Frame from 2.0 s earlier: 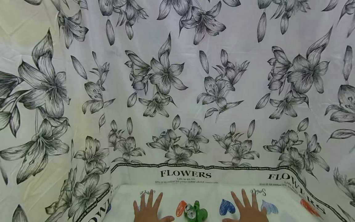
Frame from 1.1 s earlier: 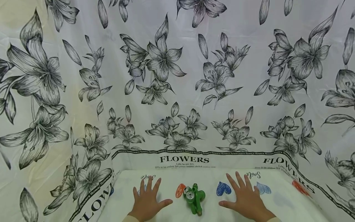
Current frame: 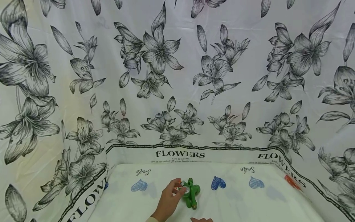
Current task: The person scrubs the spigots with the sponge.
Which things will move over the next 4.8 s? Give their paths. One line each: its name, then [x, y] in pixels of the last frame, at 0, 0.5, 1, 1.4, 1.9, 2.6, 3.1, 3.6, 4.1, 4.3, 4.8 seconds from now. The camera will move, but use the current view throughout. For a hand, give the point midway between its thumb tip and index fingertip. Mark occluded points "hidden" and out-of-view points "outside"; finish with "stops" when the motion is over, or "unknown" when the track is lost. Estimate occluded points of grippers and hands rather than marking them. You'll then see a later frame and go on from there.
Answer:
green spigot with chrome knob: [186, 194] [186, 193] [183, 195] [173, 192] [183, 184] [188, 188] [188, 188] [183, 184] [182, 184] [182, 184] [187, 191]
beige sponge: hidden [203, 213] [218, 188] [219, 188] [203, 191] [205, 186] [206, 188] [198, 195] [196, 196] [196, 196] [202, 187]
left hand: [180, 184] [185, 187] [182, 194] [174, 189] [180, 180] [184, 184] [183, 185] [181, 184] [180, 183] [180, 183] [183, 188]

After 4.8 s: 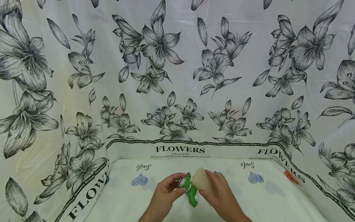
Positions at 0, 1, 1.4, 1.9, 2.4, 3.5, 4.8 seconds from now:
green spigot with chrome knob: [187, 186] [182, 180] [183, 181] [190, 188] [186, 183] [186, 187] [186, 188]
beige sponge: [202, 182] [194, 194] [196, 191] [205, 183] [198, 193] [204, 188] [203, 188]
right hand: [198, 181] [190, 192] [190, 190] [198, 181] [193, 191] [198, 184] [197, 184]

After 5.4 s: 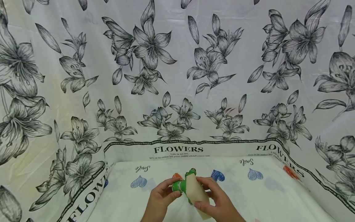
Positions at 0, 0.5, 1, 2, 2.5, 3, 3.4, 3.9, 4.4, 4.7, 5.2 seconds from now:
green spigot with chrome knob: [180, 186] [181, 186] [184, 190] [184, 191] [183, 191] [180, 189] [183, 191] [186, 193] [183, 192] [181, 190] [179, 191]
beige sponge: [197, 194] [198, 191] [202, 188] [201, 189] [200, 190] [198, 195] [202, 190] [206, 185] [199, 192] [195, 196] [191, 196]
left hand: [177, 186] [177, 188] [178, 190] [178, 191] [178, 191] [176, 189] [178, 192] [179, 193] [177, 191] [178, 190] [184, 200]
right hand: [191, 189] [192, 188] [195, 185] [194, 186] [194, 188] [193, 190] [195, 187] [199, 182] [194, 188] [191, 190] [186, 194]

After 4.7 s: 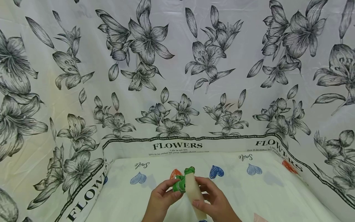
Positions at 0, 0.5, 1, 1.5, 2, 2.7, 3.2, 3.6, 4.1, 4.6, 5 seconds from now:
green spigot with chrome knob: [180, 186] [178, 188] [182, 194] [186, 193] [187, 194] [178, 186] [177, 186] [181, 192] [186, 192] [187, 192] [178, 183]
beige sponge: [194, 193] [190, 193] [194, 188] [199, 183] [200, 184] [190, 194] [189, 193] [193, 188] [199, 183] [200, 185] [191, 195]
left hand: [177, 187] [183, 196] [187, 199] [187, 201] [187, 201] [183, 198] [181, 198] [185, 200] [187, 201] [187, 201] [181, 194]
right hand: [190, 187] [185, 191] [187, 186] [193, 180] [194, 180] [184, 191] [182, 191] [186, 186] [193, 180] [194, 181] [185, 192]

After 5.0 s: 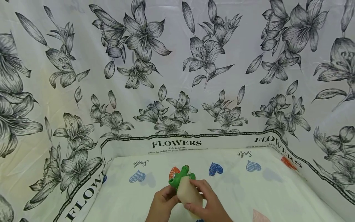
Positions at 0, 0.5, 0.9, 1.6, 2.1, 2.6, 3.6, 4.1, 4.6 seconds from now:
green spigot with chrome knob: [176, 181] [175, 179] [176, 179] [178, 181] [182, 187] [181, 187] [182, 188] [178, 183] [173, 187]
beige sponge: [189, 194] [188, 195] [190, 192] [197, 184] [200, 178] [197, 182] [197, 183] [196, 184] [193, 184]
left hand: [179, 192] [174, 187] [176, 188] [178, 187] [182, 191] [182, 194] [184, 195] [176, 187] [171, 187]
right hand: [184, 190] [183, 193] [184, 192] [194, 184] [198, 179] [195, 182] [197, 183] [195, 184] [190, 186]

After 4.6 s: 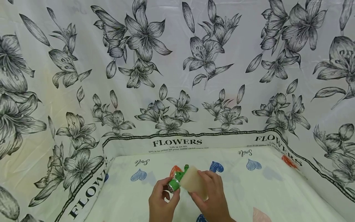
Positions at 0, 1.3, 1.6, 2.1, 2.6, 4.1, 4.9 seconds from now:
green spigot with chrome knob: [174, 184] [178, 189] [178, 190] [180, 188] [178, 189] [181, 189] [184, 194]
beige sponge: [194, 182] [192, 182] [193, 182] [196, 182] [192, 189] [192, 192] [196, 188]
left hand: [172, 185] [176, 190] [177, 191] [178, 191] [174, 185] [178, 186] [180, 191]
right hand: [191, 183] [189, 184] [191, 183] [191, 184] [187, 188] [187, 189] [189, 186]

